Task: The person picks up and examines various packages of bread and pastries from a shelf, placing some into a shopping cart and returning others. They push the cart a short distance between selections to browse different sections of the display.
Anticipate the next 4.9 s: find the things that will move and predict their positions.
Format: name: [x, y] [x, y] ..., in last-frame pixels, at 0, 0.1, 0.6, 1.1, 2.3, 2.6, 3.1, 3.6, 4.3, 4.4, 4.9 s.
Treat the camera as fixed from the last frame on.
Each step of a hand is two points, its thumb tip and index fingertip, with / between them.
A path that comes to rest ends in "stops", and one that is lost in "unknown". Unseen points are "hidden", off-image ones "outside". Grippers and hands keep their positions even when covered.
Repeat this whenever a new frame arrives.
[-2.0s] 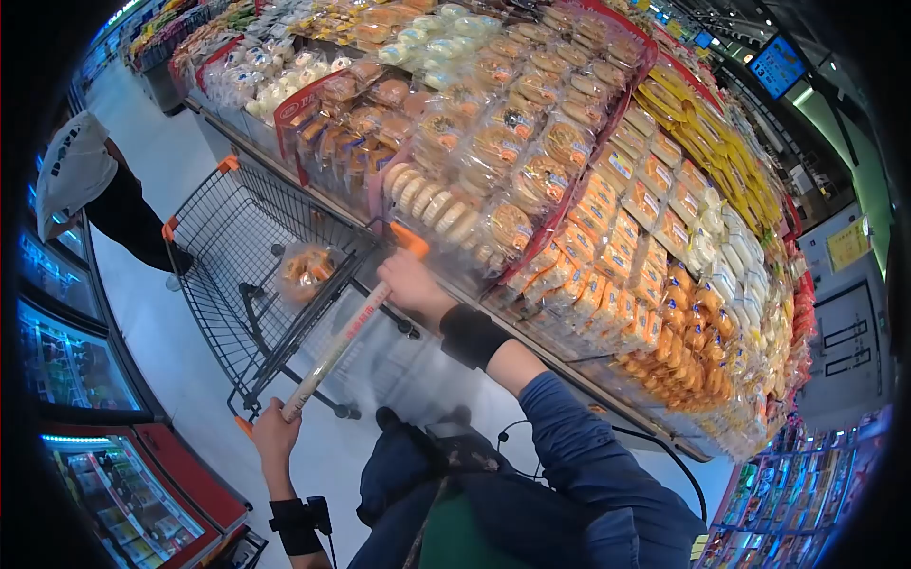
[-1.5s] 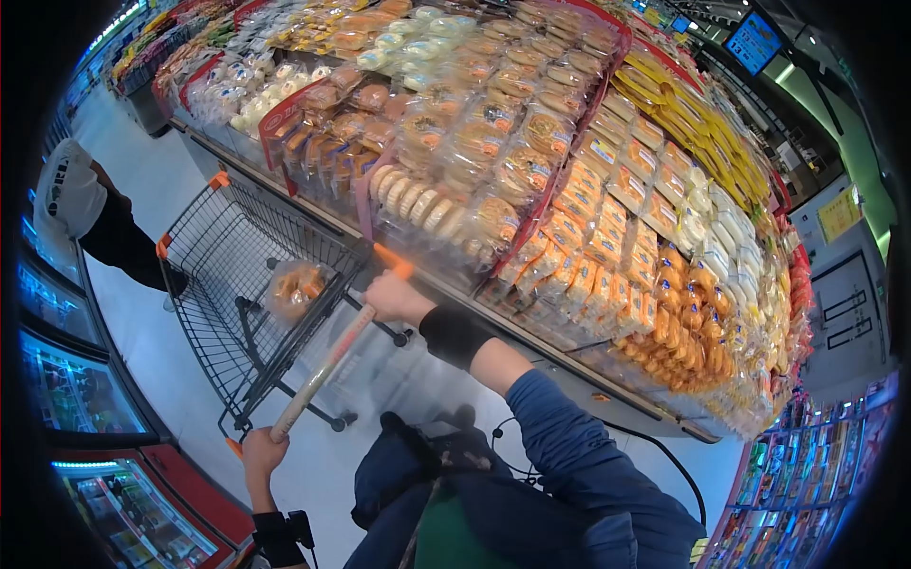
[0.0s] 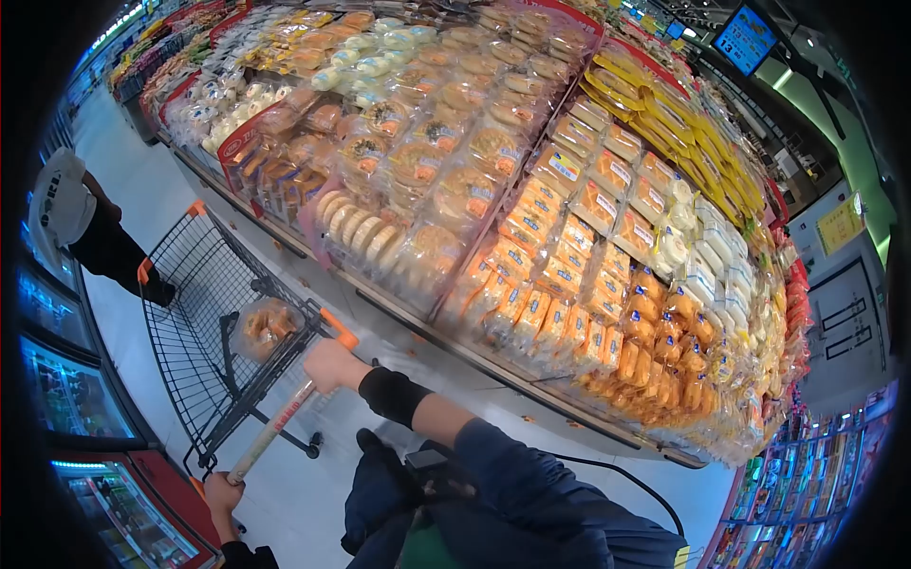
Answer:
wire shopping cart with orange corners: [232, 330] [234, 330] [247, 335] [279, 353] [299, 391] [281, 390] [254, 366] [229, 338] [222, 307] stops
left hand: [238, 483]/[233, 481] [239, 482]/[234, 480] [255, 486]/[248, 484] [300, 509]/[294, 509] [346, 530]/[340, 533] [334, 523]/[328, 526] [296, 503]/[290, 505] [249, 413]/[235, 409] [301, 333]/[303, 319] stops
right hand: [325, 384]/[325, 376] [326, 381]/[324, 373] [343, 379]/[341, 370] [389, 395]/[386, 388] [433, 414]/[432, 405] [418, 404]/[417, 397] [377, 386]/[377, 377] [360, 373]/[360, 365] stops

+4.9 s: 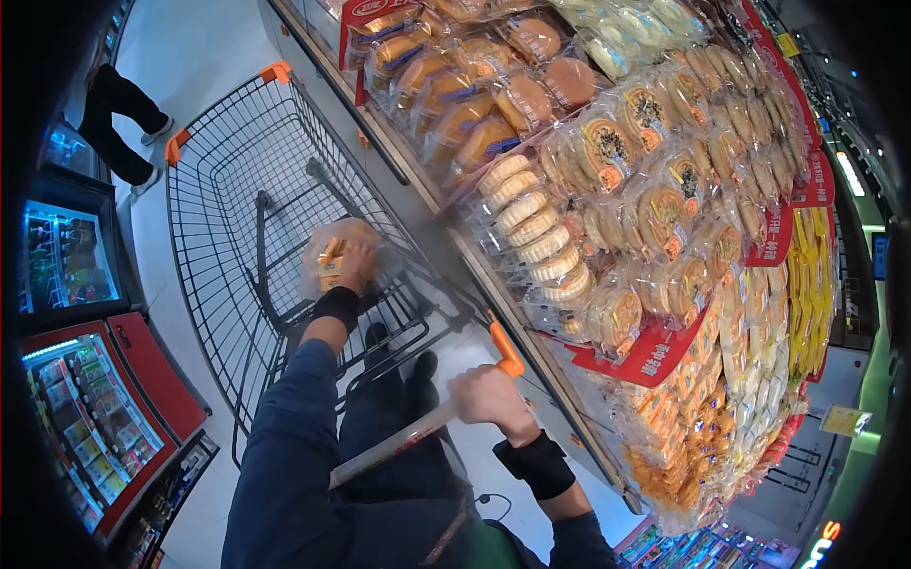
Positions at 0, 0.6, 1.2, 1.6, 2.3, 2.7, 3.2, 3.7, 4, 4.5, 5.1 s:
wire shopping cart with orange corners: [292, 253] [294, 270] [304, 272] stops
orange wrapped sachima pastry pack: hidden [384, 284] [652, 488] [669, 496] [676, 497] [670, 478] [743, 417] [722, 350] [722, 352] [723, 364] [727, 351]
left hand: [369, 263]/[373, 251] [381, 301]/[381, 268] [614, 502]/[641, 511] [640, 507]/[660, 517] [667, 508]/[702, 497] [656, 483]/[685, 469] [732, 413]/[753, 411] [714, 340]/[730, 336] [723, 340]/[735, 337] [723, 352]/[739, 351] [489, 335]/[507, 334]
right hand: [460, 398]/[464, 394] [464, 405]/[468, 398] [649, 498]/[682, 460] [658, 504]/[694, 474] [648, 485]/[674, 465] [692, 461]/[679, 455] [685, 471]/[677, 467] [690, 472]/[679, 468] [692, 470]/[679, 465] [688, 471]/[680, 467] [628, 461]/[614, 459]

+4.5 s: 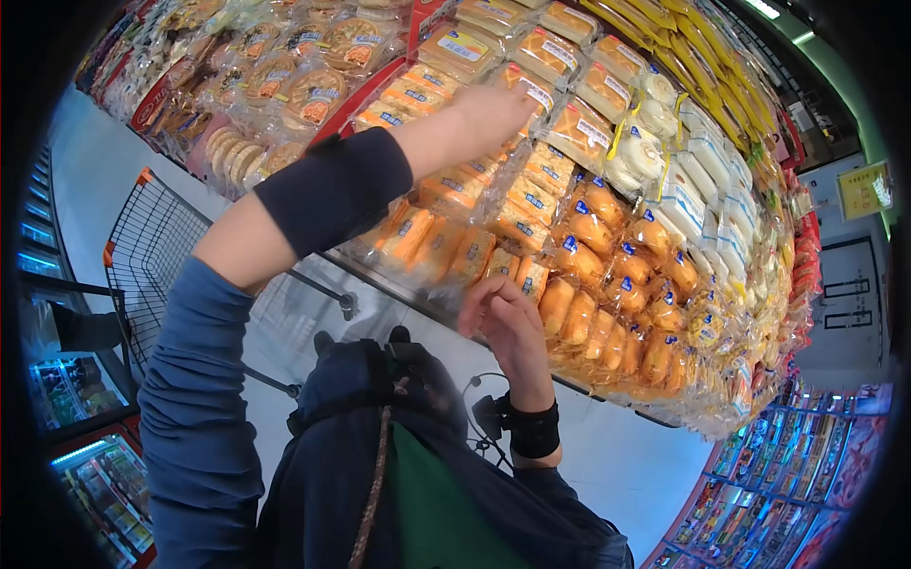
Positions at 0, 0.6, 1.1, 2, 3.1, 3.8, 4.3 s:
orange wrapped sachima pastry pack: hidden hidden hidden hidden [174, 272] [260, 271] [422, 251]
orange wrapped sachima pastry pack: hidden hidden hidden hidden hidden [321, 155] [347, 158]
left hand: [488, 123]/[518, 108] [137, 223]/[137, 217] [208, 284]/[210, 273] [216, 275]/[212, 269] [165, 295]/[152, 247] [248, 293]/[242, 246] [336, 215]/[358, 169]
right hand: [496, 299]/[474, 297] [282, 289]/[280, 295] [228, 271]/[223, 275] [220, 273]/[221, 277] [187, 302]/[184, 251] [286, 307]/[270, 251] [409, 279]/[442, 235]

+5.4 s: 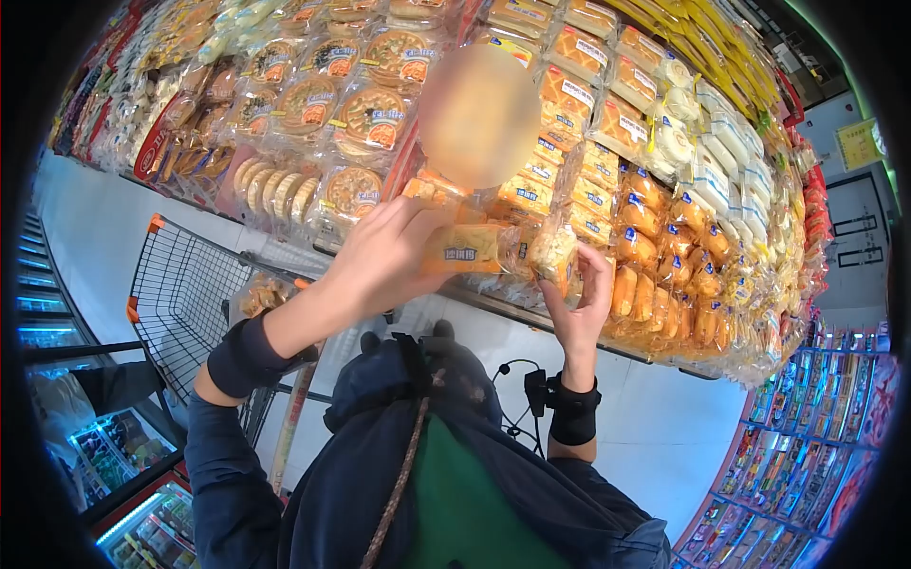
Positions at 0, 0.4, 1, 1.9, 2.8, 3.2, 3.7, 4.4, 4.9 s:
orange wrapped sachima pastry pack: [552, 252] [545, 249] [541, 252] [664, 165] [606, 152] [614, 144] [607, 169] [601, 168] [613, 172]
orange wrapped sachima pastry pack: [464, 249] [412, 289] [407, 281] [405, 297] [406, 299] [412, 304] [434, 236] [444, 184] [442, 193]
left hand: [435, 276]/[448, 221] [394, 317]/[397, 266] [379, 310]/[379, 277] [385, 321]/[387, 278] [388, 322]/[388, 282] [390, 327]/[394, 287] [409, 260]/[418, 215] [453, 220]/[471, 185] [478, 276]/[505, 243]
right hand: [537, 282]/[575, 247] [532, 279]/[568, 244] [525, 283]/[561, 245] [662, 187]/[676, 152] [614, 164]/[616, 139] [628, 165]/[641, 138] [523, 253]/[526, 214] [600, 183]/[604, 159] [610, 184]/[622, 154]

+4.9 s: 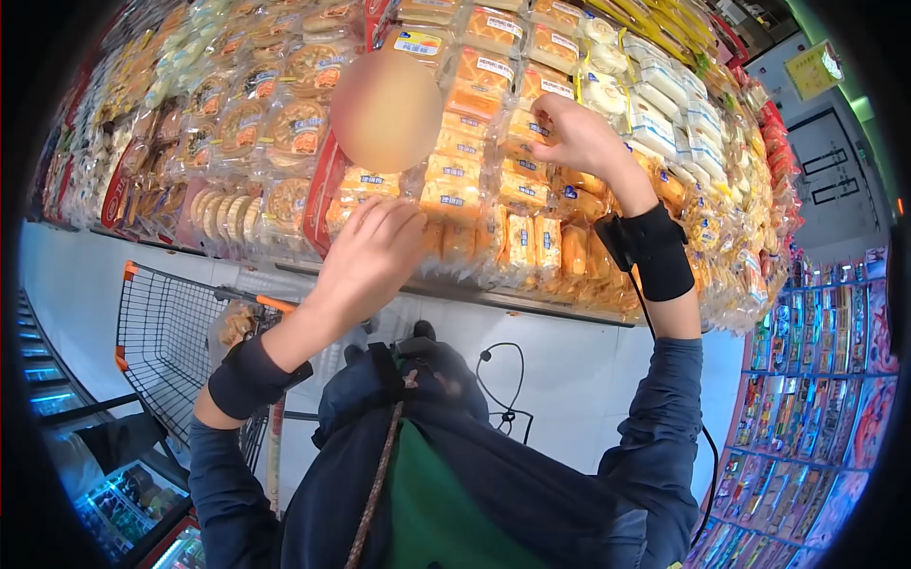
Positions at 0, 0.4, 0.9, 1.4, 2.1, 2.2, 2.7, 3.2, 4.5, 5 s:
orange wrapped sachima pastry pack: [530, 129] [526, 128] [523, 127] [522, 124] [523, 122] [524, 121] [535, 129] [569, 196] [575, 131] [533, 121]
left hand: [408, 254]/[423, 215] [407, 259]/[422, 222] [410, 251]/[428, 213] [488, 213]/[493, 177] [499, 233]/[500, 201] [502, 234]/[498, 201] [505, 216]/[501, 181] [516, 150]/[541, 165] [521, 202]/[500, 137] [481, 210]/[469, 164]
right hand: [532, 143]/[540, 112] [465, 152]/[471, 126] [535, 136]/[532, 117] [532, 139]/[536, 118] [530, 132]/[534, 107] [533, 136]/[537, 112] [543, 139]/[537, 117] [590, 193]/[569, 154] [582, 161]/[592, 120] [545, 137]/[550, 115]

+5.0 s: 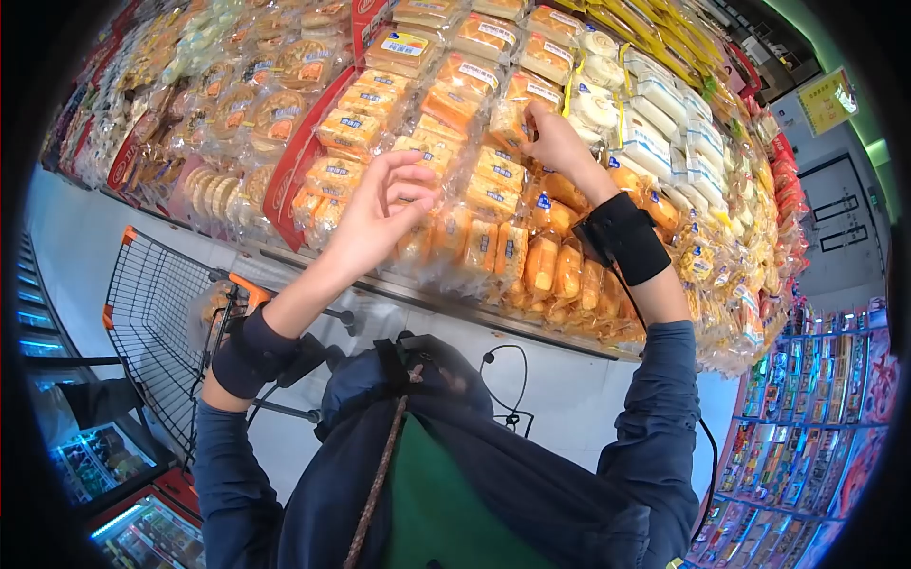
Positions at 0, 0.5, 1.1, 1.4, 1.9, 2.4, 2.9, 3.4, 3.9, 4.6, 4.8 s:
orange wrapped sachima pastry pack: [428, 149] [428, 149] [428, 149] [428, 149] [417, 130] [435, 196] [447, 197] [488, 198] [479, 201] [452, 190] [453, 191]
left hand: [426, 204]/[421, 157] [435, 209]/[431, 163] [424, 213]/[418, 172] [384, 213]/[377, 176] [351, 186]/[342, 147] [391, 197]/[412, 165] [412, 200]/[422, 174] [444, 216]/[458, 161] [433, 234]/[445, 156] [402, 212]/[409, 160] [403, 208]/[410, 161]
right hand: [524, 144]/[531, 122] [522, 138]/[524, 135] [509, 126]/[511, 126] [490, 128]/[503, 123] [435, 147]/[447, 127] [460, 233]/[456, 152] [463, 234]/[489, 145] [499, 233]/[508, 167] [492, 243]/[505, 191] [470, 232]/[516, 179] [472, 234]/[518, 179]

